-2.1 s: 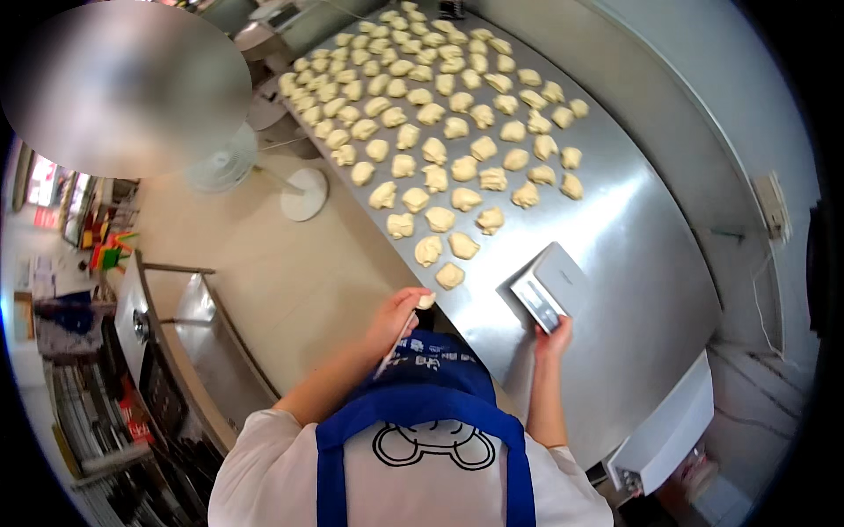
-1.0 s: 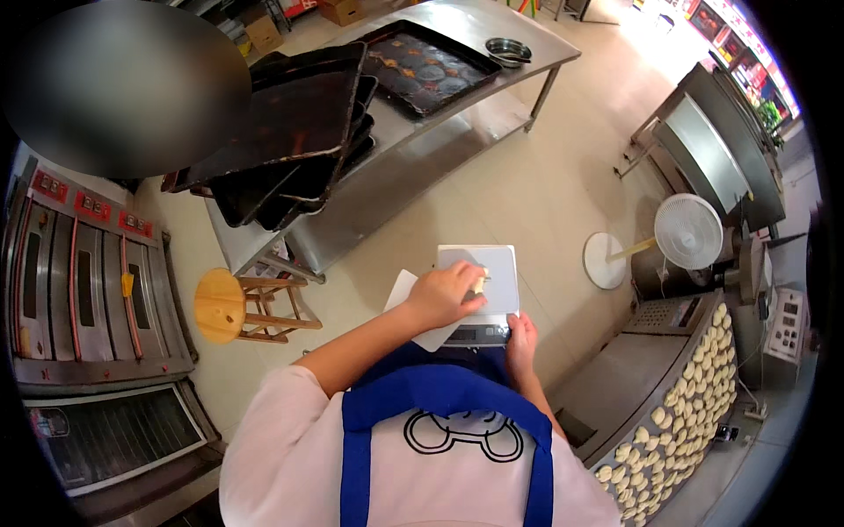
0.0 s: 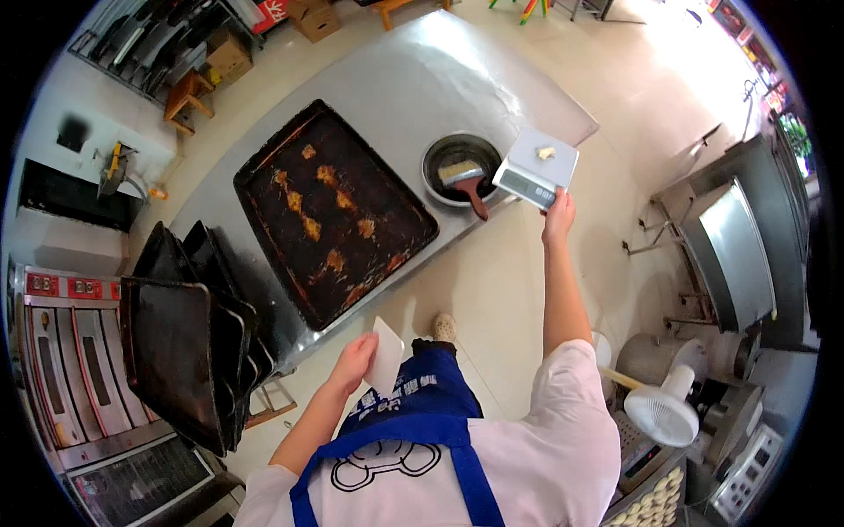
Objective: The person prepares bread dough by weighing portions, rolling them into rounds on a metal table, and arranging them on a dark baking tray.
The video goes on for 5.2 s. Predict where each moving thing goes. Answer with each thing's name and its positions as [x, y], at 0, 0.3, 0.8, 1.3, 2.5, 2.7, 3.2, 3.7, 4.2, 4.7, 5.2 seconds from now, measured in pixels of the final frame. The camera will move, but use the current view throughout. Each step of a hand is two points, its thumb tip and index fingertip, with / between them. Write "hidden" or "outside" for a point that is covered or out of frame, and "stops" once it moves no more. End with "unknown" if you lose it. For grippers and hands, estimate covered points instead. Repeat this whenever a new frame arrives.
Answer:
digital kitchen scale: [537, 167] [521, 135] [514, 134] [514, 134] hidden hidden hidden hidden hidden hidden hidden
white plastic dough scraper: [384, 356] [425, 293] [477, 213] [538, 130] hidden hidden hidden hidden hidden hidden hidden
small dough scrap: [545, 153] [529, 122] [522, 121] [522, 121] hidden hidden hidden hidden hidden hidden hidden
dark baking tray: [171, 362] [171, 362] [171, 362] [171, 362] [179, 351] [181, 337] [189, 400] outside outside outside outside
left hand: [373, 336]/[382, 341] [404, 275]/[417, 277] [455, 225]/[458, 217] [400, 355]/[396, 345] [201, 402]/[188, 406] [193, 390]/[192, 394] [217, 455]/[221, 455] outside outside outside outside
right hand: [560, 186]/[551, 193] [535, 149]/[528, 155] [494, 210]/[493, 213] [541, 140]/[553, 143] [193, 223]/[199, 211] [187, 237]/[193, 226] [171, 308]/[176, 297] [230, 497]/[236, 491] outside outside outside

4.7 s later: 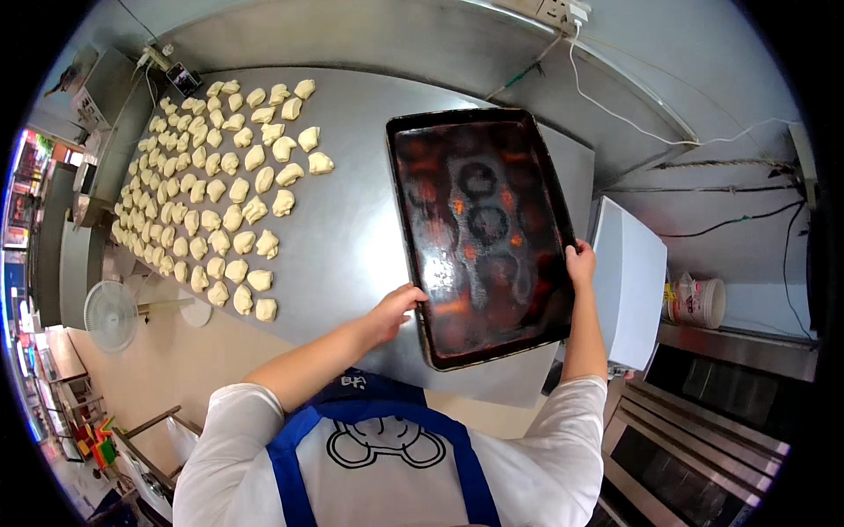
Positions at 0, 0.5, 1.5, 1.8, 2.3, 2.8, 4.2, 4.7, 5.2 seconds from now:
dark baking tray: [483, 235] [491, 218] stops
dough portion: [265, 310] [265, 310] [277, 306] [279, 321] [276, 316] [313, 290] [310, 289] [307, 281] hidden
dough portion: [260, 279] [260, 279] [260, 279] [255, 281] [342, 295] hidden hidden [366, 253] [365, 241]
left hand: [425, 296]/[429, 287] [441, 279]/[438, 284] [293, 316]/[281, 288] [284, 321]/[283, 310] [288, 320]/[286, 309] [333, 281]/[328, 277] [329, 302]/[321, 295] [328, 286]/[319, 283] [335, 297]/[326, 292]
right hand: [569, 246]/[572, 241] [524, 233]/[533, 214] [302, 308]/[302, 307] [265, 282]/[260, 267] [338, 307]/[348, 287] [377, 284]/[383, 277] [375, 274]/[381, 266] [364, 259]/[370, 251] [361, 245]/[365, 239]

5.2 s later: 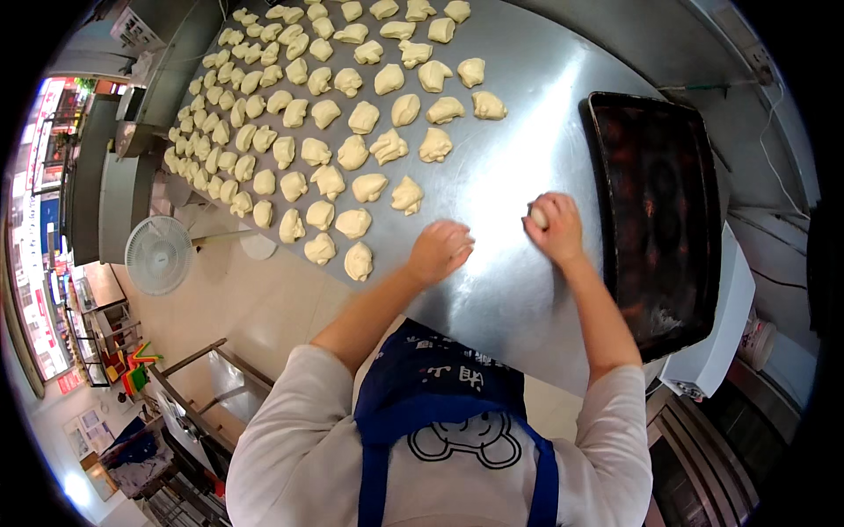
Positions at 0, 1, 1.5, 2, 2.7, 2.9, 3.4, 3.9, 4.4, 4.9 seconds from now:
dough portion: hidden hidden hidden hidden [465, 226] [458, 231] [626, 288] [635, 292] stops
dough portion: [538, 216] hidden hidden hidden [538, 211] [540, 232] [620, 334] [629, 341] stops
dough portion: [359, 261] [359, 261] [359, 261] [359, 261] [359, 261] [359, 261] [359, 261] [359, 261] [364, 257] [373, 276]
dough portion: [406, 196] [406, 196] [406, 196] [406, 196] [406, 196] [406, 196] [406, 196] [406, 196] [406, 193] [512, 239]
left hand: [480, 270]/[472, 263] [468, 310]/[468, 292] [480, 288]/[472, 274] [487, 258]/[480, 252] [474, 234]/[471, 213] [455, 240]/[453, 216] [611, 291]/[624, 274] [599, 318]/[623, 298] [379, 269]/[358, 243] [388, 284]/[381, 268]
right hand: [525, 216]/[533, 212] [500, 297]/[506, 296] [501, 259]/[513, 259] [497, 237]/[510, 234] [522, 224]/[532, 192] [532, 241]/[542, 217] [610, 335]/[627, 327] [607, 336]/[614, 328] [411, 203]/[416, 187] [491, 259]/[498, 238]

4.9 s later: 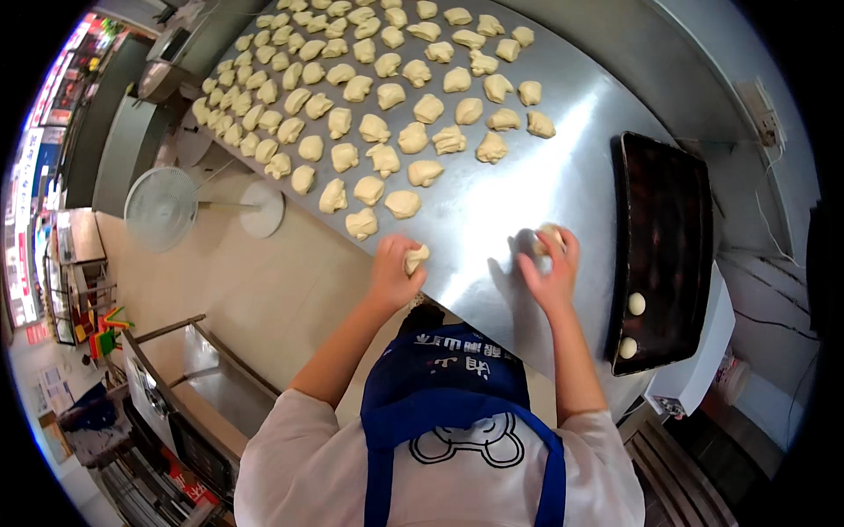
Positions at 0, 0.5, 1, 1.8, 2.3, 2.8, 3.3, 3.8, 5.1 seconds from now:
dough portion: [415, 257] [463, 253] hidden hidden hidden hidden [455, 250] [471, 223] [482, 218]
dough portion: [547, 240] hidden hidden hidden hidden hidden [565, 245] [559, 233] [567, 217]
left hand: [423, 269]/[420, 252] [479, 240]/[474, 236] [480, 248]/[476, 242] [512, 251]/[507, 245] [511, 250]/[501, 241] [512, 231]/[504, 217] [453, 262]/[456, 245] [478, 237]/[472, 220] [478, 232]/[478, 209]
right hand: [524, 256]/[533, 238] [548, 248]/[554, 240] [546, 239]/[552, 238] [523, 219]/[531, 219] [522, 200]/[533, 197] [527, 187]/[539, 178] [555, 247]/[565, 235] [542, 235]/[553, 232] [560, 223]/[570, 210]

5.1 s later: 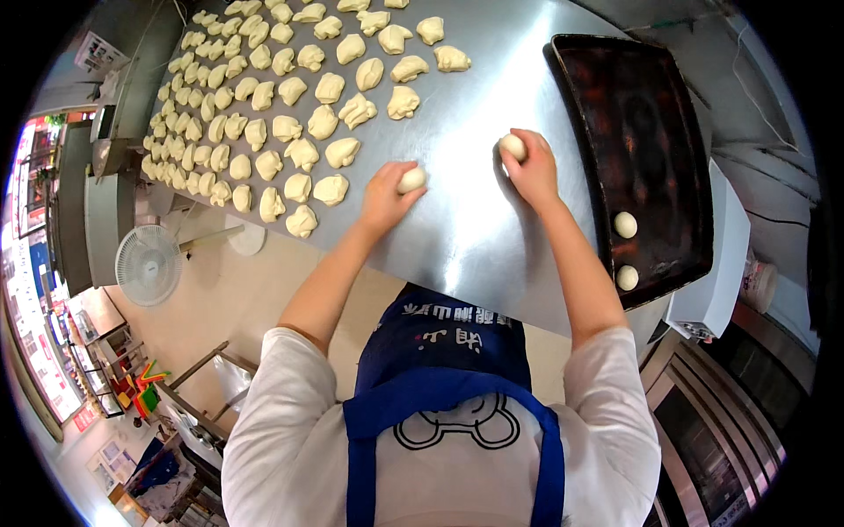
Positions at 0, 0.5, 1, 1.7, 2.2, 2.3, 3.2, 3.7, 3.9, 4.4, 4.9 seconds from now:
dough portion: [411, 179] hidden hidden hidden [390, 175] [389, 180] [602, 130] stops
dough portion: [512, 148] hidden hidden hidden [493, 142] [506, 148] [614, 175] stops
dough portion: [301, 221] [301, 221] [301, 221] [301, 221] [301, 221] [301, 221] [301, 221] [301, 221] [302, 224] [317, 229] hidden
dough portion: [330, 190] [330, 190] [330, 190] [330, 190] [330, 190] [330, 190] [330, 190] [330, 190] [330, 190] [343, 212] hidden
left hand: [418, 193]/[410, 171] [445, 206]/[436, 195] [446, 198]/[436, 192] [423, 199]/[408, 197] [406, 186]/[395, 159] [396, 190]/[385, 165] [591, 141]/[600, 118] [382, 207]/[360, 181] [321, 225]/[295, 214] [336, 233]/[322, 216] [438, 209]/[434, 196]
right hand: [506, 156]/[513, 138] [487, 195]/[498, 191] [480, 181]/[490, 169] [492, 171]/[496, 162] [494, 156]/[492, 129] [502, 160]/[503, 134] [617, 212]/[630, 195] [529, 217]/[528, 207] [384, 213]/[377, 198] [349, 222]/[343, 203] [507, 238]/[512, 227]

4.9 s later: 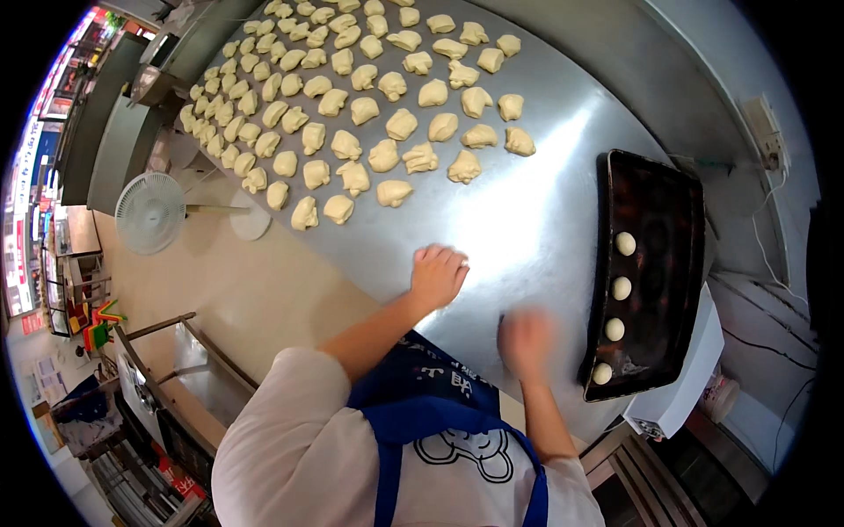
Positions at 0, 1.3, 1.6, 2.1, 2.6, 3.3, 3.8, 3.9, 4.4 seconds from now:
left hand: [464, 270]/[464, 258] [449, 273]/[445, 265] [470, 241]/[469, 233] [475, 238]/[468, 231] [484, 235]/[479, 220] [461, 299]/[457, 281] [461, 286]/[455, 273] [470, 263]/[463, 250] [472, 252]/[463, 237]
right hand: [516, 315]/[523, 308] [522, 275]/[528, 273] [519, 242]/[529, 242] [519, 226]/[528, 226] [525, 213]/[541, 204] [489, 302]/[497, 305] [496, 274]/[507, 276] [503, 251]/[513, 250] [512, 228]/[524, 223]

